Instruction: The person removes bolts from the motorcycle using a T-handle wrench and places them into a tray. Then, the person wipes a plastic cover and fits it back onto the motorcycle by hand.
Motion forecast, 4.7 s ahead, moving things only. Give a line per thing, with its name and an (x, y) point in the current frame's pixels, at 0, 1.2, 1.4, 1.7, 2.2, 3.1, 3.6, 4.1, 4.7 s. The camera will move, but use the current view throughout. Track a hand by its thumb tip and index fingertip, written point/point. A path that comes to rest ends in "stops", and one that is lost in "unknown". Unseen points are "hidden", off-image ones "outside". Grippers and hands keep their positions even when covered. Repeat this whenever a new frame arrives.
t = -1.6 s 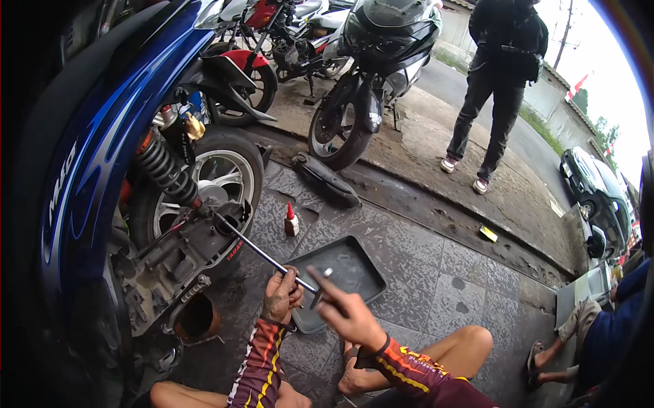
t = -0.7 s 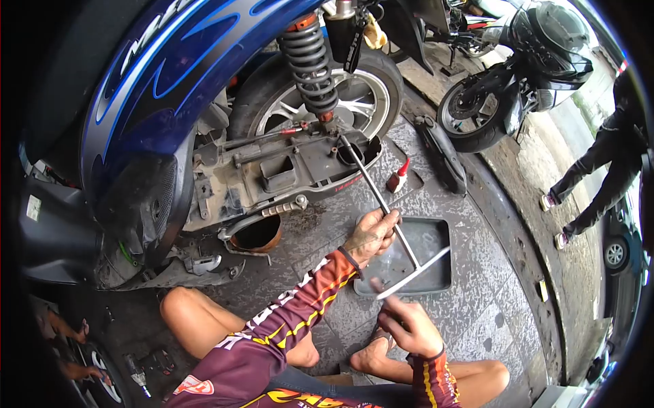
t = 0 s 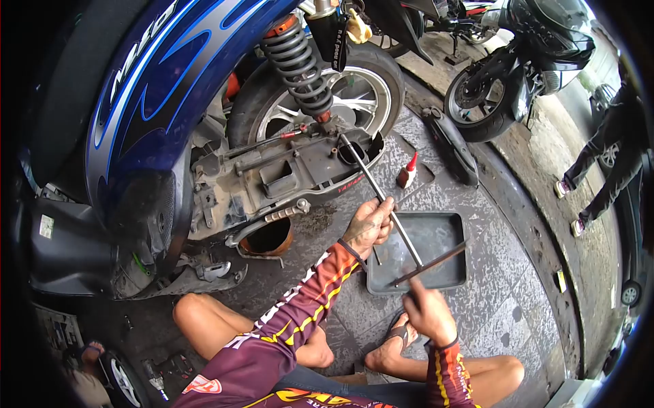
metal T-handle wrench: (390, 212) (393, 203) (387, 201) (394, 194) (388, 203) (385, 208) (389, 205) (389, 197) (379, 190)
left hand: (391, 197)/(395, 210) (423, 230)/(428, 242) (405, 210)/(418, 226) (411, 200)/(423, 215) (327, 258)/(368, 243) (380, 210)/(377, 194) (371, 223)/(376, 204) (373, 266)/(418, 291) (429, 246)/(424, 274)
right hand: (411, 294)/(412, 266) (474, 264)/(477, 243) (423, 287)/(407, 264) (414, 260)/(423, 254) (412, 252)/(417, 241) (401, 258)/(407, 235) (409, 259)/(410, 218) (405, 254)/(407, 225) (397, 249)/(397, 231)

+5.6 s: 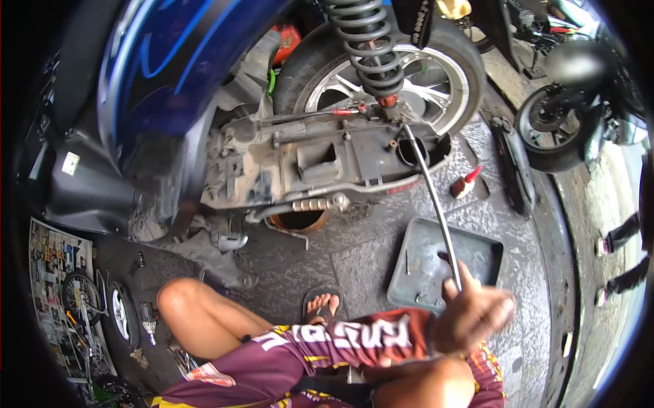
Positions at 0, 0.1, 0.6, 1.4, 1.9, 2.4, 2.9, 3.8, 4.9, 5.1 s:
metal T-handle wrench: (440, 215) (446, 235) (377, 251) (380, 240) (378, 241) (382, 242) (388, 232) (384, 234) (383, 237) (363, 241)
left hand: (508, 305)/(493, 322) (468, 302)/(474, 300) (373, 248)/(388, 237) (402, 263)/(405, 279) (395, 252)/(402, 270) (408, 293)/(418, 298) (407, 277)/(409, 288) (399, 261)/(397, 273) (367, 247)/(397, 266) (282, 299)/(336, 299)
right hand: (449, 282)/(449, 265) (449, 298)/(451, 273) (377, 311)/(391, 284) (399, 357)/(395, 333) (389, 374)/(394, 344) (395, 349)/(370, 317) (407, 340)/(434, 307) (386, 342)/(396, 320) (390, 299)/(405, 261) (398, 294)/(392, 277)

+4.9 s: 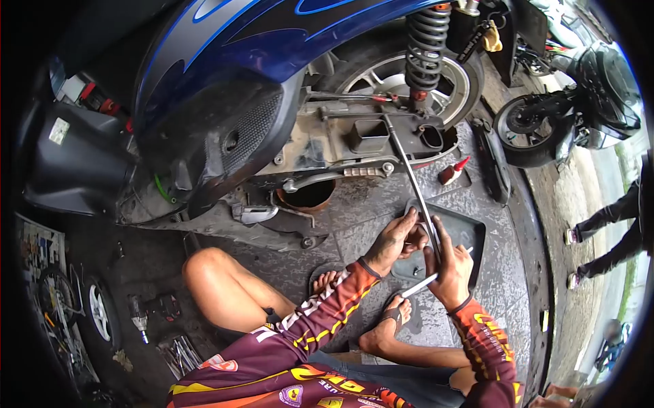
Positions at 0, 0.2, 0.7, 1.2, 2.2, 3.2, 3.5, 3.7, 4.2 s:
left hand: (411, 207)/(430, 224) (372, 244)/(416, 238) (425, 267)/(425, 271) (419, 261)/(415, 262) (453, 270)/(454, 265) (414, 203)/(428, 201) (426, 198)/(436, 191) (423, 201)/(435, 189) (375, 231)/(393, 243)
right hand: (427, 252)/(441, 217) (434, 247)/(423, 236) (456, 243)/(501, 223) (453, 278)/(452, 236) (455, 248)/(482, 218) (419, 266)/(436, 230) (438, 260)/(448, 217) (437, 264)/(443, 217) (443, 266)/(438, 207)

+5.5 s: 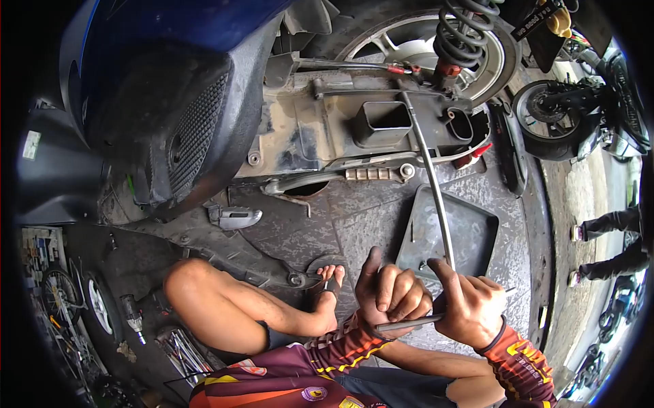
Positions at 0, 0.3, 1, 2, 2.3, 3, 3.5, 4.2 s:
metal T-handle wrench: (438, 201) (437, 195) (443, 198) (287, 315) (288, 314) (283, 313) (278, 303) (257, 307)
left hand: (371, 249)/(380, 305) (381, 251)/(380, 309) (424, 264)/(418, 317) (271, 299)/(316, 295) (275, 295)/(321, 302) (288, 332)/(306, 348) (294, 304)/(313, 325) (277, 291)/(304, 305)
right hand: (441, 292)/(437, 261) (442, 293)/(445, 290) (429, 300)/(448, 294) (291, 342)/(307, 330) (293, 344)/(313, 335) (361, 375)/(379, 341) (336, 404)/(380, 362) outside/(263, 396)

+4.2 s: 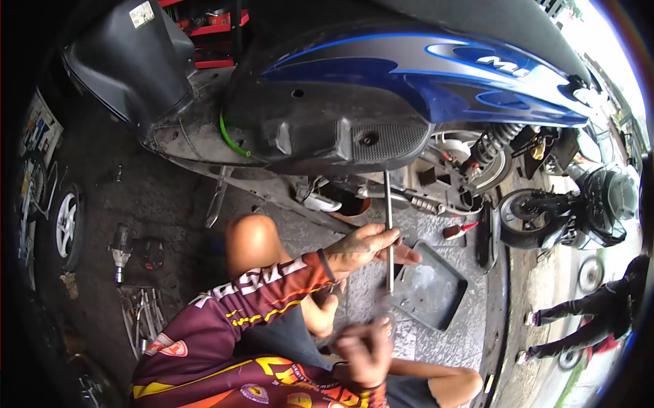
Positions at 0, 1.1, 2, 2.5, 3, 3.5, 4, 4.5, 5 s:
metal T-handle wrench: (389, 233) (384, 240) (394, 236) (396, 239) (399, 241) (406, 232) (384, 225) (392, 225) (390, 218)
left hand: (399, 228)/(402, 245) (381, 215)/(392, 210) unknown
right hand: (349, 337)/(346, 318) (366, 292)/(389, 263) (371, 290)/(403, 253) (384, 290)/(413, 251) (390, 293)/(413, 253) (388, 289)/(403, 245) (381, 292)/(398, 241) (393, 290)/(402, 233) (375, 281)/(393, 239)

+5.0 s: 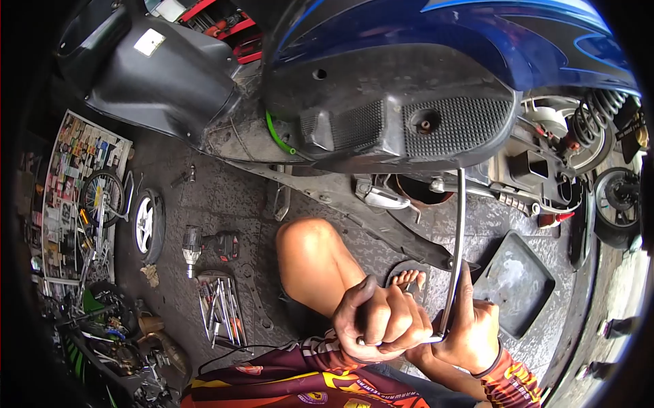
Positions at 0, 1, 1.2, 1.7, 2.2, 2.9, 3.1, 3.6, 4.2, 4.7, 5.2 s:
metal T-handle wrench: (460, 240) (445, 215) (425, 213) (433, 210) (430, 206) (489, 332) (500, 339) (476, 267) (471, 251) stops
left hand: (363, 279)/(366, 339) (420, 334)/(414, 327) (401, 317)/(382, 316) (446, 321)/(419, 313) (409, 339)/(384, 362) (394, 350)/(405, 332) (232, 323)/(272, 321) (449, 241)/(452, 240) (475, 165)/(481, 171) (473, 163)/(480, 168) (474, 168)/(479, 175)
right hand: (434, 313)/(465, 261) (437, 316)/(454, 264) (437, 316)/(448, 266) (432, 316)/(442, 272) (426, 318)/(440, 271) (461, 354)/(479, 339) (470, 357)/(484, 346) (462, 294)/(469, 284) (474, 292)/(478, 280) (469, 292)/(475, 279) (475, 287)/(481, 277)

